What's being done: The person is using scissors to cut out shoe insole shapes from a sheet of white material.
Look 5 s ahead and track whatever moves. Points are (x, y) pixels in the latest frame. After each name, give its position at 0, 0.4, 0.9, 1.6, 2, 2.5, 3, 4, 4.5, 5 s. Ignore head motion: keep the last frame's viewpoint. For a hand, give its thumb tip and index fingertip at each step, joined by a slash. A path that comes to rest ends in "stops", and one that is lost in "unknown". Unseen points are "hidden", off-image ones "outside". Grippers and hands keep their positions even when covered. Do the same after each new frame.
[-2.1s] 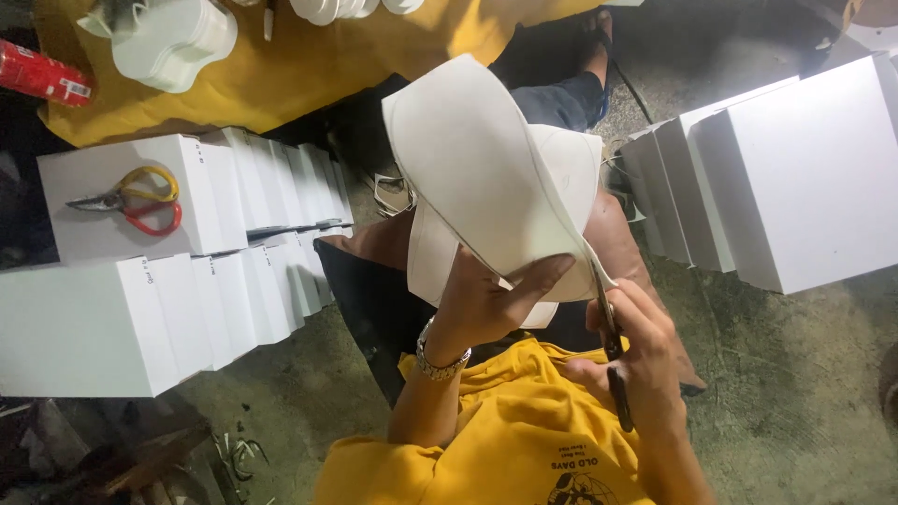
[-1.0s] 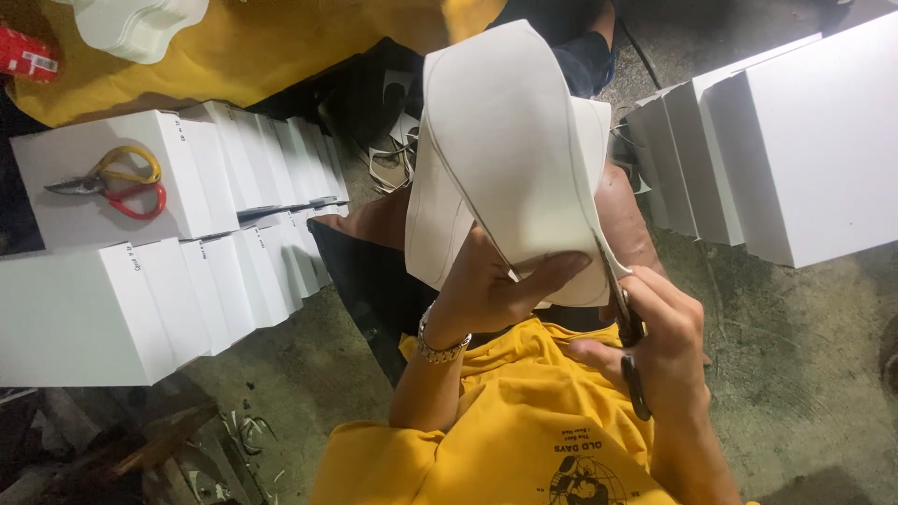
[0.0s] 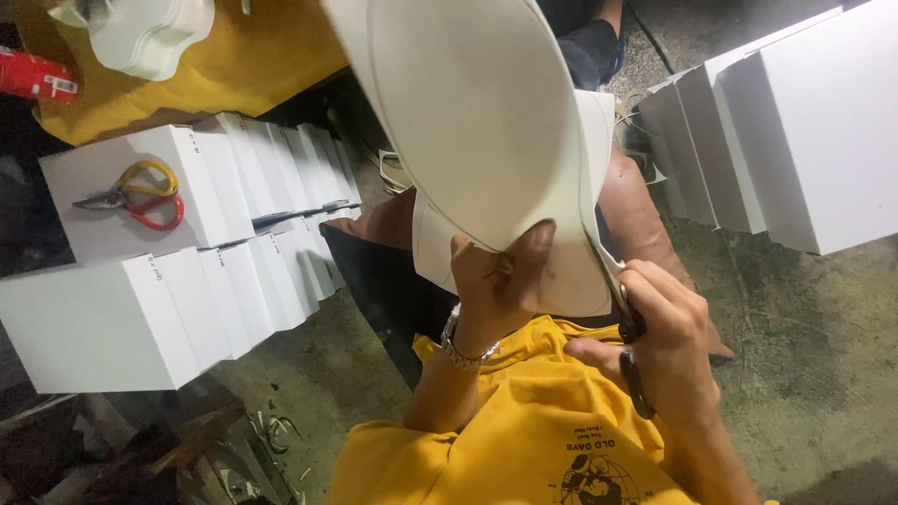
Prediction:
large dark-handled scissors: (626, 314) (620, 311) (625, 314) (627, 322) (624, 320) (633, 313) (637, 320) (655, 322) (666, 322) (676, 318)
white sheet piece with one insole outline: (494, 140) (484, 147) (504, 157) (508, 169) (509, 169) (538, 161) (522, 161) (540, 182) (548, 181) (563, 186)
left hand: (548, 233)/(539, 251) (544, 233)/(534, 252) (559, 244)/(538, 276) (569, 260)/(544, 291) (568, 258)/(532, 300) (575, 253)/(568, 261) (574, 221)/(558, 212) (595, 248)/(575, 239) (600, 251)/(580, 255) (609, 266)/(588, 255)
right hand: (569, 355)/(640, 322) (562, 353)/(637, 330) (567, 347)/(630, 315) (580, 378)/(618, 320) (570, 364)/(623, 329) (584, 350)/(638, 330) (575, 363)/(628, 320) (583, 369)/(653, 328) (617, 387)/(653, 330) (627, 404)/(658, 321)

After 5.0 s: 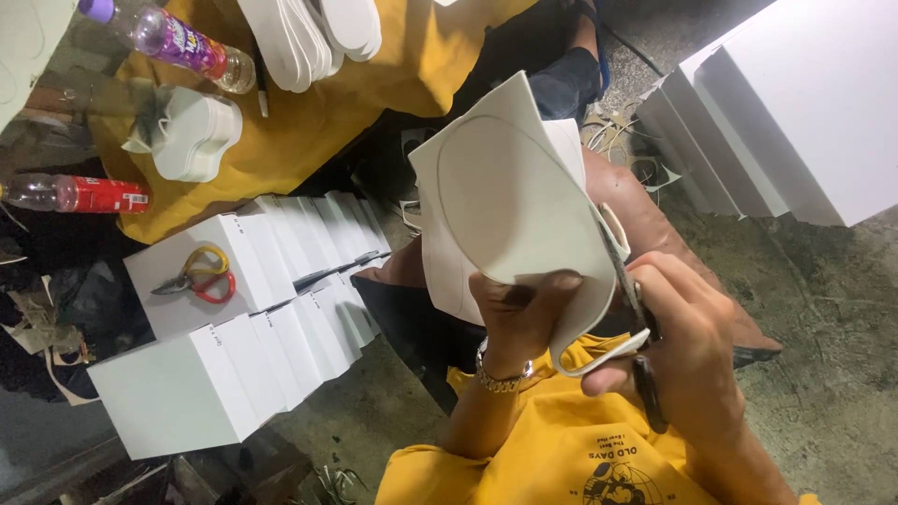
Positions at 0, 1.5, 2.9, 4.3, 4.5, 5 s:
large dark-handled scissors: (636, 311) (650, 303) (666, 308) (652, 306) (652, 306) (659, 311)
white sheet piece with one insole outline: (522, 210) (542, 221) (563, 236) (566, 282) (561, 285) (557, 295)
left hand: (575, 274)/(557, 267) (582, 284)/(570, 267) (590, 274)/(556, 236) (566, 284)/(573, 254) (563, 286)/(573, 247) (567, 296)/(566, 290)
right hand: (592, 397)/(630, 318) (597, 367)/(665, 322) (622, 372)/(657, 311) (604, 375)/(651, 293) (602, 365)/(668, 320) (612, 374)/(676, 319)

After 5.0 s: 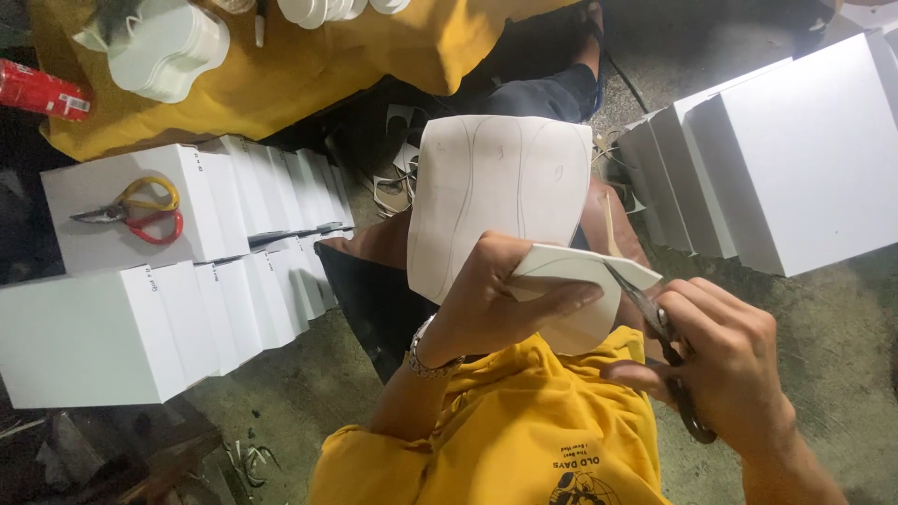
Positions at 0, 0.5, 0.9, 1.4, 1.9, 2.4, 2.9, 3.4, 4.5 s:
large dark-handled scissors: (659, 325) (666, 324) (680, 333) (685, 338) (678, 313) (636, 322) stops
white sheet piece with one insole outline: (578, 295) (581, 308) (575, 313) (568, 318) (509, 343) (508, 265) (514, 274) (502, 270) (486, 274)
left hand: (593, 297)/(585, 291) (601, 299)/(599, 291) (601, 303)/(600, 298) (600, 312)/(572, 316) (487, 280)/(524, 284) (605, 321)/(588, 272) (590, 291)/(598, 315) (594, 304)/(590, 281) (578, 301)/(575, 290)
right hand: (607, 379)/(671, 335) (616, 397)/(665, 327) (623, 409)/(693, 337) (626, 406)/(699, 339) (621, 375)/(682, 326) (585, 367)/(615, 304) (591, 377)/(631, 331) (580, 378)/(617, 312) (595, 402)/(629, 302)

